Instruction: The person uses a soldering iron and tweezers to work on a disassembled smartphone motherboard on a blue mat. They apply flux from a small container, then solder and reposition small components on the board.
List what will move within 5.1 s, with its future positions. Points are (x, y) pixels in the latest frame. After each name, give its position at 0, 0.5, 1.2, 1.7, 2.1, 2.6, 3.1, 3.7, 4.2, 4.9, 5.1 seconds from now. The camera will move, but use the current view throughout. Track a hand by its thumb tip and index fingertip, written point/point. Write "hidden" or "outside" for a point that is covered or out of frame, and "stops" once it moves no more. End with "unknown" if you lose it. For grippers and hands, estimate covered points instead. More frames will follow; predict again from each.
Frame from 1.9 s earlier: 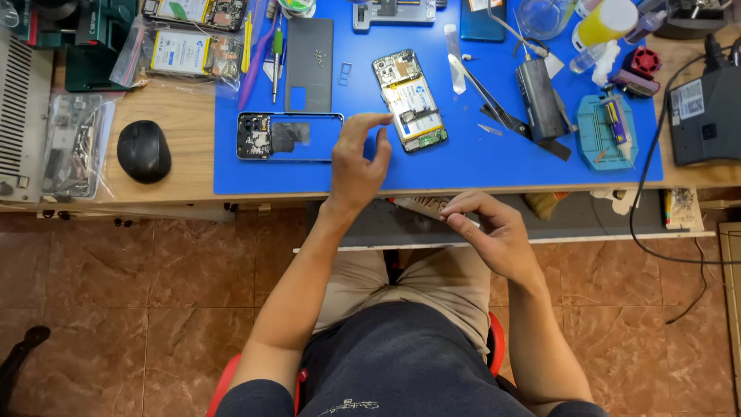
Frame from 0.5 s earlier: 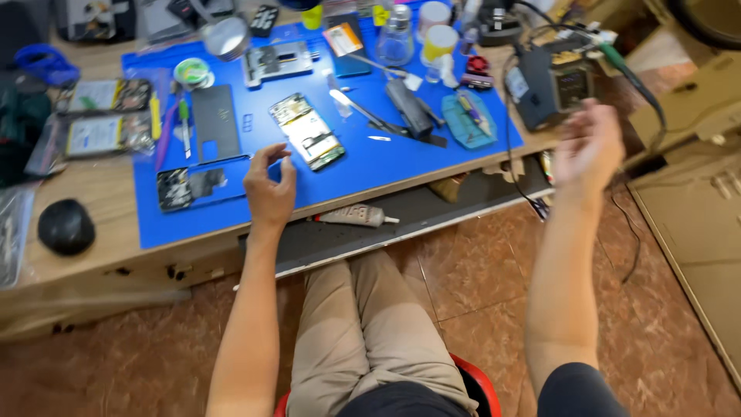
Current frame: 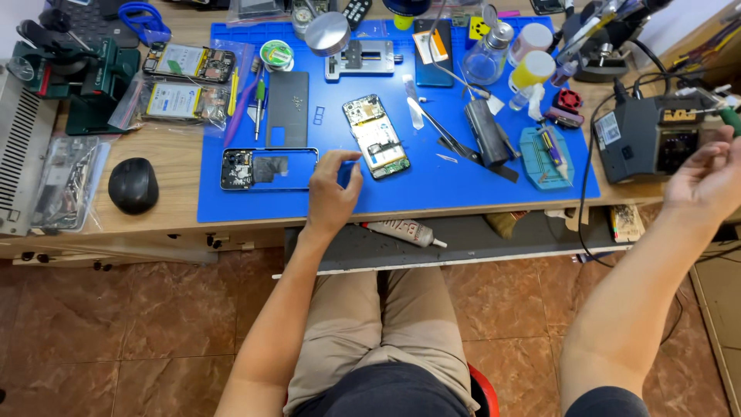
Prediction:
green and black soldering iron: (729, 117) (656, 131) (525, 155) (484, 147) (446, 148) (445, 151) (438, 153) (429, 154) (429, 154) (423, 142) (411, 136)
long metal tweezers: (434, 125) (434, 125) (450, 133) (343, 128) (308, 138) (324, 141) (330, 144) (332, 144) (328, 142) stops
left hand: (356, 165)/(359, 156) (361, 148)/(365, 140) (436, 122)/(433, 118) (342, 133)/(340, 123) (303, 134)/(300, 130) (332, 138)/(311, 133) (344, 146)/(338, 140) stops
right hand: outside/(735, 128) (736, 169)/(729, 167) (533, 151)/(528, 149) (488, 135)/(476, 142) (445, 139)/(439, 144) (443, 143)/(439, 146) (435, 144)/(433, 147) (426, 148)/(425, 151) (426, 147)/(425, 150) (417, 142)/(416, 134) (398, 141)/(394, 132)

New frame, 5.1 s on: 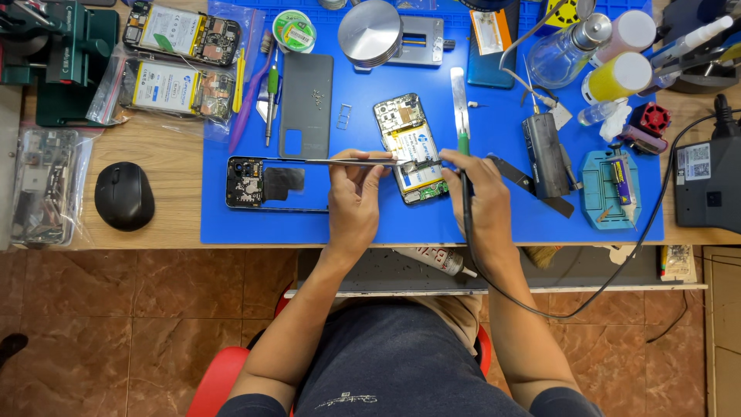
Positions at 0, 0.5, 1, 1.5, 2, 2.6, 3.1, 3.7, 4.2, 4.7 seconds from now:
green and black soldering iron: (464, 162) (468, 157) (466, 158) (466, 158) (467, 159) (467, 159) (460, 147) (469, 181) (457, 204) (458, 206)
right hand: (447, 166)/(442, 153) (443, 165)/(443, 153) (444, 163)/(443, 151) (445, 163)/(443, 151) (445, 164)/(443, 151) (447, 164)/(444, 152) (441, 153)/(436, 142) (461, 174)/(453, 156) (443, 199)/(443, 187) (445, 200)/(440, 189)

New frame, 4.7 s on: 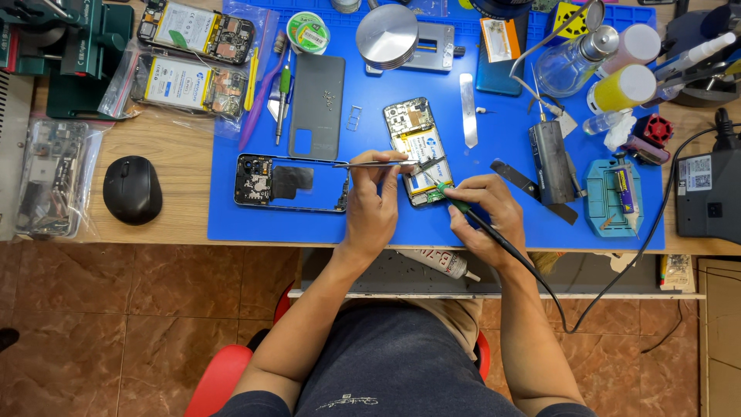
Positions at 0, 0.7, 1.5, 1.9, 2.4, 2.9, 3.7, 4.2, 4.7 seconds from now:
green and black soldering iron: (465, 210) (466, 208) (466, 209) (466, 210) (463, 210) (463, 210) (464, 209) (468, 206) (475, 175)
long metal tweezers: (376, 163) (381, 167) (382, 167) (381, 167) (381, 166) (381, 165) (381, 165) (379, 165) (392, 174)
left hand: (394, 170)/(390, 163) (393, 172)/(395, 162) (393, 171)/(394, 164) (392, 170)/(393, 165) (393, 169)/(392, 164) (393, 169)/(392, 164) (391, 168)/(392, 163) (391, 170)/(392, 165) (403, 177)/(400, 175)
right hand: (453, 204)/(448, 192) (453, 203)/(449, 192) (454, 203)/(450, 192) (453, 204)/(449, 193) (451, 205)/(447, 194) (451, 205)/(447, 194) (453, 204)/(449, 192) (458, 201)/(454, 188) (441, 192)/(452, 174)

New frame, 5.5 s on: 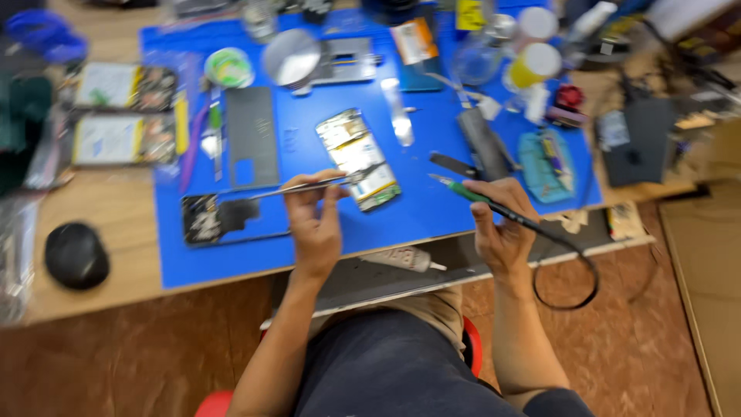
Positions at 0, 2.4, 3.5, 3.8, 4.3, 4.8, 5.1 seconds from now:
long metal tweezers: (315, 184) (294, 180) (292, 185) (291, 182) (298, 184) (318, 188) (329, 190)
left hand: (334, 187)/(320, 183) (318, 186)/(302, 174) (322, 189)/(309, 181) (322, 187)/(307, 179) (322, 189)/(312, 181) (335, 190)/(334, 180) (345, 196)/(343, 186)

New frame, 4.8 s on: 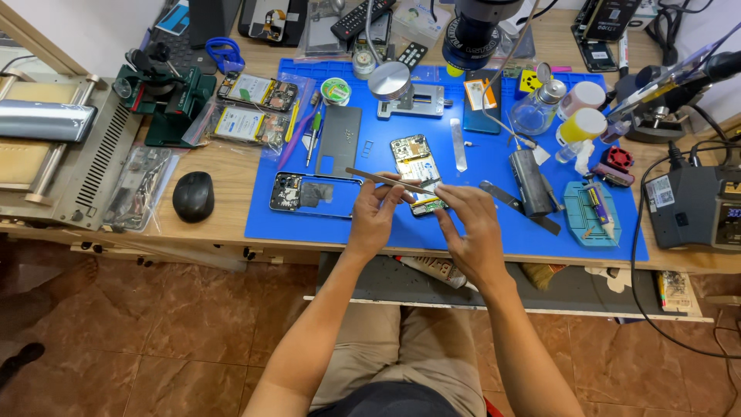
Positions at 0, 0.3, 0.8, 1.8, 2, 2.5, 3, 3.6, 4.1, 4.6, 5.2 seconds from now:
long metal tweezers: (388, 182) (396, 187) (470, 165) (485, 163) (482, 161) (479, 156) stops
left hand: (402, 185)/(402, 178) (408, 192)/(408, 184) (397, 190)/(406, 180) (427, 191)/(429, 183) (437, 201)/(433, 194) (434, 198)/(430, 200) (434, 198)/(429, 198) (431, 196)/(427, 197) (431, 198)/(426, 199) (430, 196)/(427, 195) (404, 202)/(425, 195)
right hand: (438, 208)/(436, 190) (427, 195)/(424, 186) (480, 182)/(482, 183) (484, 184)/(491, 176) (481, 183)/(486, 175) (444, 198)/(445, 188) (441, 195)/(442, 193) (447, 196)/(446, 177) (442, 199)/(432, 176) (451, 195)/(444, 180) (441, 193)/(442, 191)

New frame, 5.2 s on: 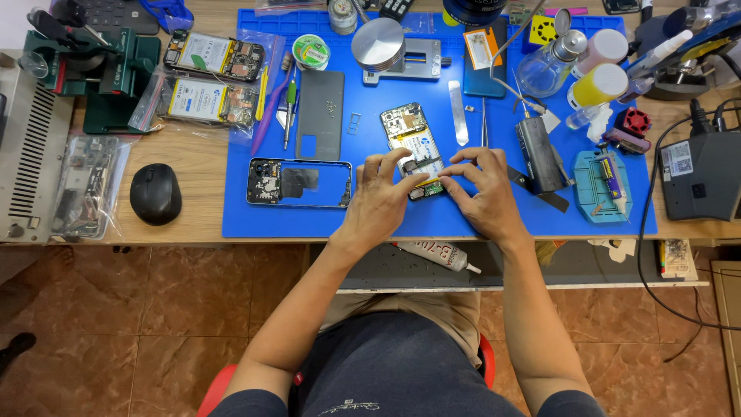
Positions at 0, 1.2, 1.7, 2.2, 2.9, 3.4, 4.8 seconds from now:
left hand: (399, 186)/(424, 178) (420, 178)/(420, 177) (420, 179)/(417, 177) (419, 183)/(417, 180) (419, 180)/(416, 176) (422, 177)/(418, 174) (381, 166)/(402, 150)
right hand: (442, 177)/(443, 174) (443, 188)/(443, 187) (440, 178)/(440, 175) (438, 172)/(438, 170) (441, 192)/(442, 190) (438, 191)/(437, 188) (448, 198)/(450, 180)

